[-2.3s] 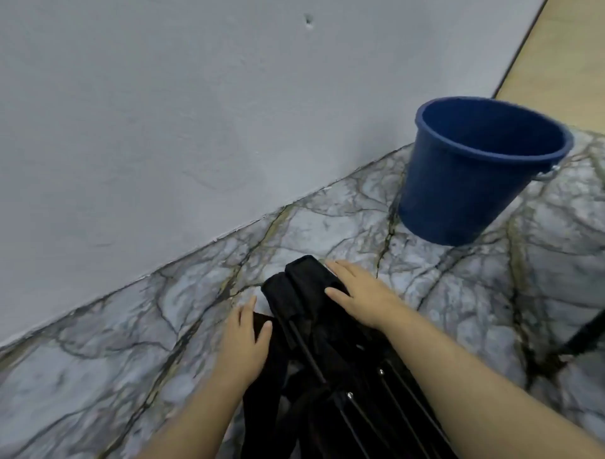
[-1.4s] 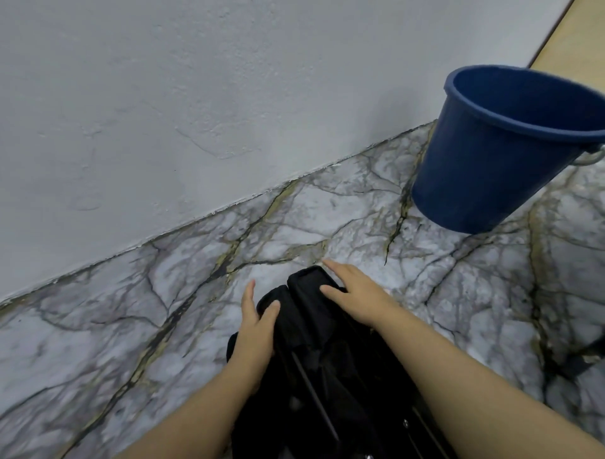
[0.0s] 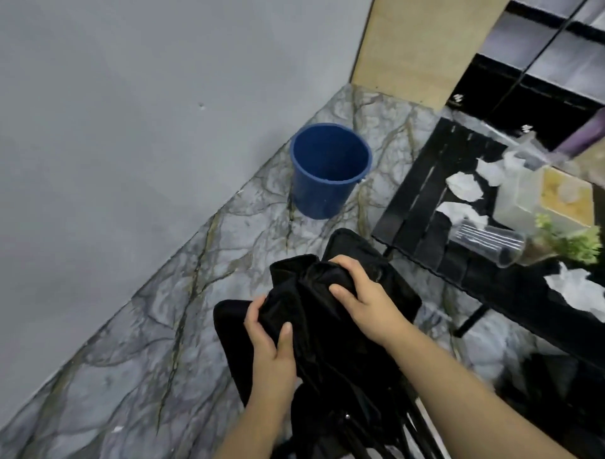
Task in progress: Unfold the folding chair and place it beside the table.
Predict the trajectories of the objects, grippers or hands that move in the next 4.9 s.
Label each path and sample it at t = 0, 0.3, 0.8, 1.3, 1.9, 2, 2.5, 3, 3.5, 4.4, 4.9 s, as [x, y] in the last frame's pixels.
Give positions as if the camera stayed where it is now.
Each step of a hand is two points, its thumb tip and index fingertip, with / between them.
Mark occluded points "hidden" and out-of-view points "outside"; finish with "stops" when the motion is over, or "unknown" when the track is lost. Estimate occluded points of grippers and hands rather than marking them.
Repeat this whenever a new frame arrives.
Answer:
black folding camping chair: [326, 355] [372, 415] outside [386, 441] [367, 437] [245, 441] stops
left hand: [291, 319]/[269, 295] [385, 457]/[377, 418] unknown
right hand: [328, 285]/[323, 261] [510, 428]/[552, 407] unknown

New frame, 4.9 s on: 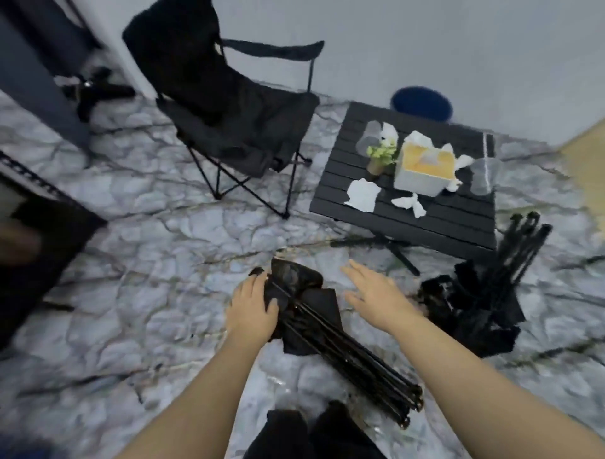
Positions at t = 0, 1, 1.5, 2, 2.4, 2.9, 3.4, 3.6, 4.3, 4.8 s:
black folding camping chair: [321, 331] [321, 331] [285, 306] [297, 322] [316, 349] [363, 422] [339, 395] [335, 387] [292, 400] [292, 400]
left hand: [274, 297]/[264, 272] [250, 285]/[238, 279] [254, 294]/[249, 288] [248, 302]/[239, 294] [239, 342]/[228, 328] outside outside outside outside outside
right hand: [344, 289]/[342, 262] [259, 273]/[254, 263] [257, 279]/[252, 271] [262, 282]/[254, 272] [305, 301]/[293, 287] outside outside outside outside outside

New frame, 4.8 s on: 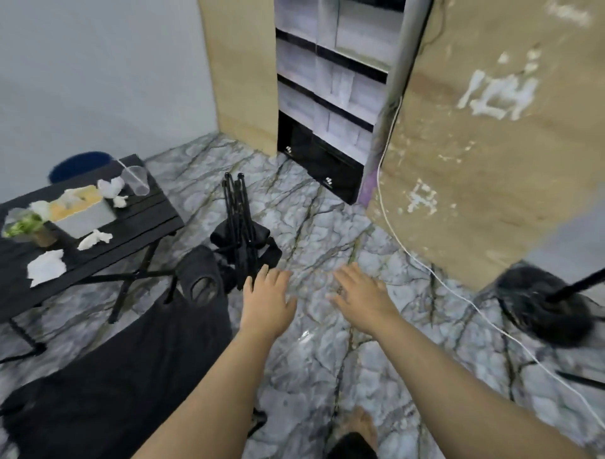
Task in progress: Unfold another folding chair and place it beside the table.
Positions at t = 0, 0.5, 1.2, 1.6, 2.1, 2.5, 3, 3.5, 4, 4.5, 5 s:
black folding camping chair: [242, 235] [242, 235] [242, 235] [242, 235] [242, 235] [242, 235] [242, 235] [244, 253] [239, 226] [240, 158] [220, 69]
left hand: [296, 290]/[289, 267] [308, 188]/[298, 176] [264, 109]/[249, 106] [210, 137]/[193, 140] [203, 173]/[193, 186] [236, 185]/[240, 201] [257, 261]/[262, 274] [253, 273]/[259, 283] [248, 246]/[248, 248] [254, 174]/[256, 171] [235, 97]/[232, 83]
right hand: [332, 289]/[334, 265] [341, 182]/[338, 169] [282, 93]/[274, 88] [211, 115]/[196, 116] [182, 160]/[166, 171] [214, 186]/[208, 200] [240, 266]/[238, 277] [246, 275]/[241, 289] [237, 250]/[234, 261] [232, 176]/[229, 181] [188, 78]/[175, 66]

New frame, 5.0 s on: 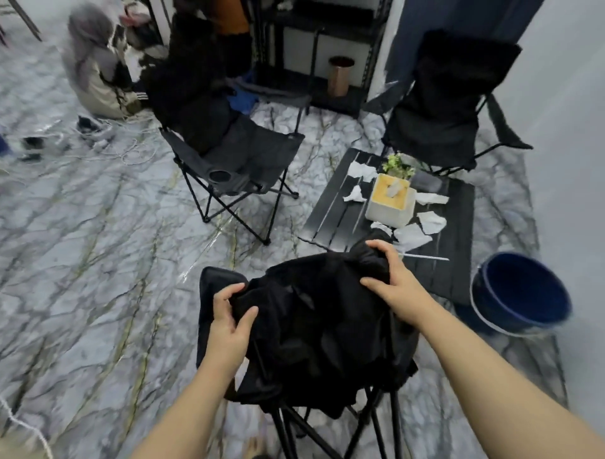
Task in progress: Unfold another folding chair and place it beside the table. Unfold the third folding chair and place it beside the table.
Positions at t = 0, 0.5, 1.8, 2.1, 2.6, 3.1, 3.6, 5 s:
black folding camping chair: [317, 336] [372, 371] [352, 375] [359, 356] [360, 349] [296, 264] stops
left hand: [256, 307]/[247, 287] [271, 284]/[272, 267] [246, 361]/[259, 332] [264, 334]/[272, 308] [269, 330]/[276, 301] [158, 323]/[146, 289] outside [83, 46]/[90, 41]
right hand: [361, 278]/[362, 240] [524, 368]/[551, 354] outside outside/[508, 431] [505, 450]/[504, 421] [220, 314]/[224, 278] [62, 248]/[72, 227] [105, 53]/[119, 51]

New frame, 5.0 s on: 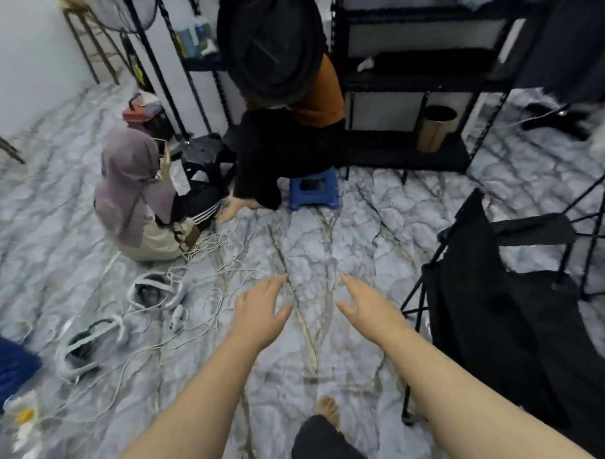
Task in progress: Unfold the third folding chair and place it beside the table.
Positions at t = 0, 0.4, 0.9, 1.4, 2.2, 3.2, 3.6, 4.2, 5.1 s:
black folding camping chair: [515, 331] [515, 331] [515, 331] [499, 340] [554, 385] outside stops
left hand: [291, 297]/[284, 271] [357, 200]/[360, 182] [418, 204]/[439, 198] [479, 207]/[496, 205] [603, 228]/[604, 236] [573, 209]/[592, 200] [468, 157]/[476, 141] [507, 108]/[513, 99] outside
right hand: [337, 297]/[341, 272] [389, 214]/[404, 199] [430, 256]/[463, 260] [535, 334]/[574, 363] outside outside [505, 178]/[529, 174] [530, 123]/[551, 122] outside

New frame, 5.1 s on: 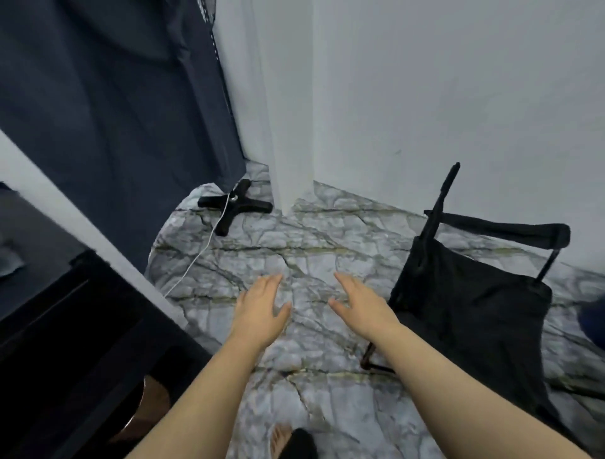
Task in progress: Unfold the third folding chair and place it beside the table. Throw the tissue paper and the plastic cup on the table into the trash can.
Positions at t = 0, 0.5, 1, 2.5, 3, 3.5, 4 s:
black folding camping chair: [473, 312] [473, 312] [473, 312] [488, 333] [490, 343] [516, 362] [516, 362]
left hand: [289, 299]/[278, 269] [396, 174]/[404, 162] [468, 198]/[488, 199] [505, 196]/[508, 216] [507, 197]/[518, 206] [484, 125]/[497, 131] [546, 128]/[562, 128]
right hand: [326, 296]/[334, 268] [415, 189]/[439, 175] [480, 224]/[516, 233] [476, 285]/[493, 313] [500, 273]/[510, 300] [507, 145]/[527, 149] [561, 144]/[584, 151]

